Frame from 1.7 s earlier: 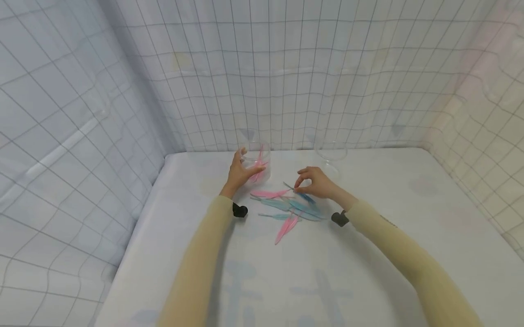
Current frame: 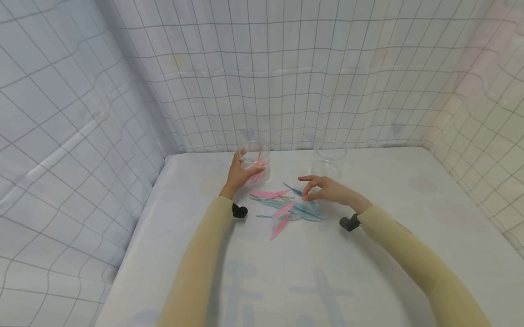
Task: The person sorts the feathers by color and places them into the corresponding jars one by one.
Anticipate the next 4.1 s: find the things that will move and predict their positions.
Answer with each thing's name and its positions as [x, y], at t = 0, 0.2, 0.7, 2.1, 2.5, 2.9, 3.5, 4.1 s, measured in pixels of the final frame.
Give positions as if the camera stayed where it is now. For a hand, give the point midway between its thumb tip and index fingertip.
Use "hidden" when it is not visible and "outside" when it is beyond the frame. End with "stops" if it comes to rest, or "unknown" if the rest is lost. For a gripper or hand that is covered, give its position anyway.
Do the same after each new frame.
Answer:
pink feather: [284, 210] [279, 191] [264, 148] hidden hidden hidden hidden hidden
pink feather: [280, 228] [280, 228] [280, 228] [280, 228] [280, 228] [280, 227] [275, 205] [268, 160]
right hand: [295, 198] [291, 184] [276, 145] [286, 195] [287, 207] [288, 209] [290, 196] [285, 158]

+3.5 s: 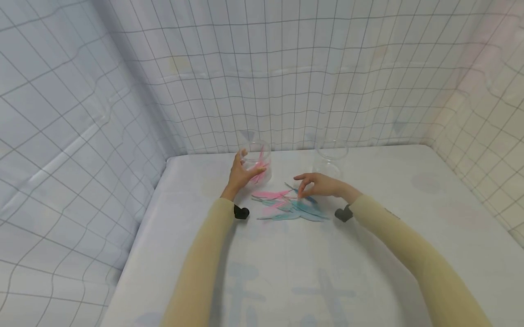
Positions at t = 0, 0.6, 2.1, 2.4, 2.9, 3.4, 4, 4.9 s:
pink feather: [277, 206] [268, 160] hidden hidden hidden hidden hidden hidden
pink feather: [274, 194] [274, 194] [274, 194] [274, 194] [275, 195] [275, 194] [276, 185] [268, 146]
right hand: [291, 197] [286, 158] [281, 182] [283, 189] [284, 190] [283, 192] [281, 186] [275, 147]

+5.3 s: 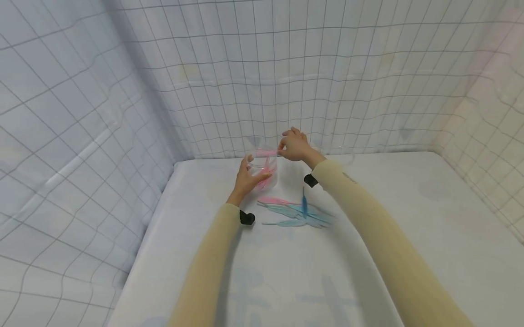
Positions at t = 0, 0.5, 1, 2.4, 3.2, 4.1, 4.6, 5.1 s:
pink feather: [273, 201] [273, 201] [273, 201] [274, 201] [277, 196] [271, 153] [266, 161] hidden
right hand: [271, 154] [268, 152] [279, 166] [290, 204] [293, 190] [286, 143] [272, 147] [277, 155]

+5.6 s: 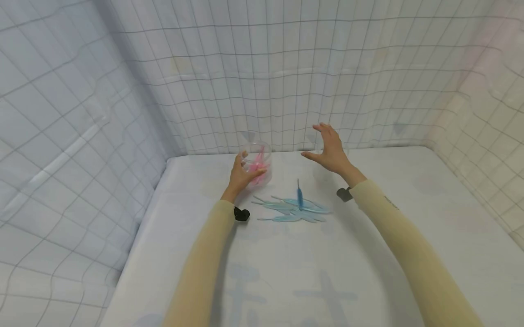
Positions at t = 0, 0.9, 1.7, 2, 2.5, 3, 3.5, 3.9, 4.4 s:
right hand: [300, 141] [329, 152] [324, 157] stops

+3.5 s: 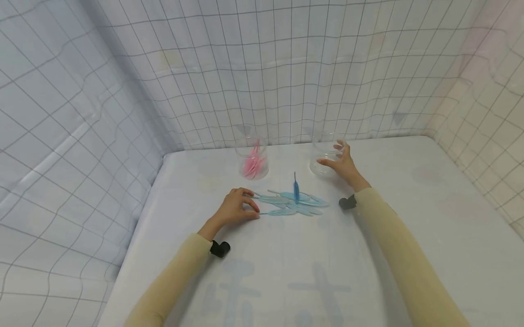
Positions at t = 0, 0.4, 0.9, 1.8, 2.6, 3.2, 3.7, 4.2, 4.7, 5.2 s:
light blue feather: [280, 213] [280, 212] [281, 205] [304, 143] [321, 141] [325, 158] stops
left hand: [250, 214] [249, 213] [252, 206] [279, 139] [287, 143] [285, 152] [262, 188] [245, 202] [242, 200] [241, 199]

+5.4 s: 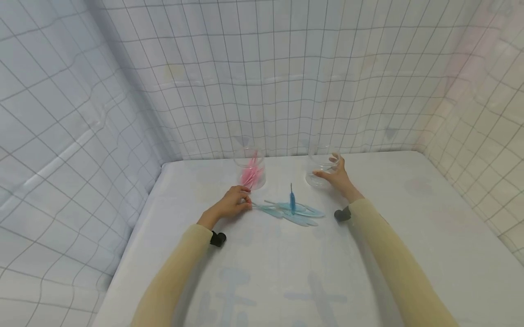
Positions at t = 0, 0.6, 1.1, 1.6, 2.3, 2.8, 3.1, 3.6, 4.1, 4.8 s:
pale blue feather: [272, 209] [292, 183] [305, 156] [318, 155] hidden hidden hidden hidden hidden hidden
dark blue feather: [292, 202] [292, 202] [292, 202] [292, 202] [292, 202] [292, 202] [292, 202] [278, 202] [276, 201] [301, 160]
left hand: [242, 206] [261, 181] [276, 153] [291, 149] [280, 165] [283, 181] [282, 187] [278, 186] [281, 185] [292, 139]

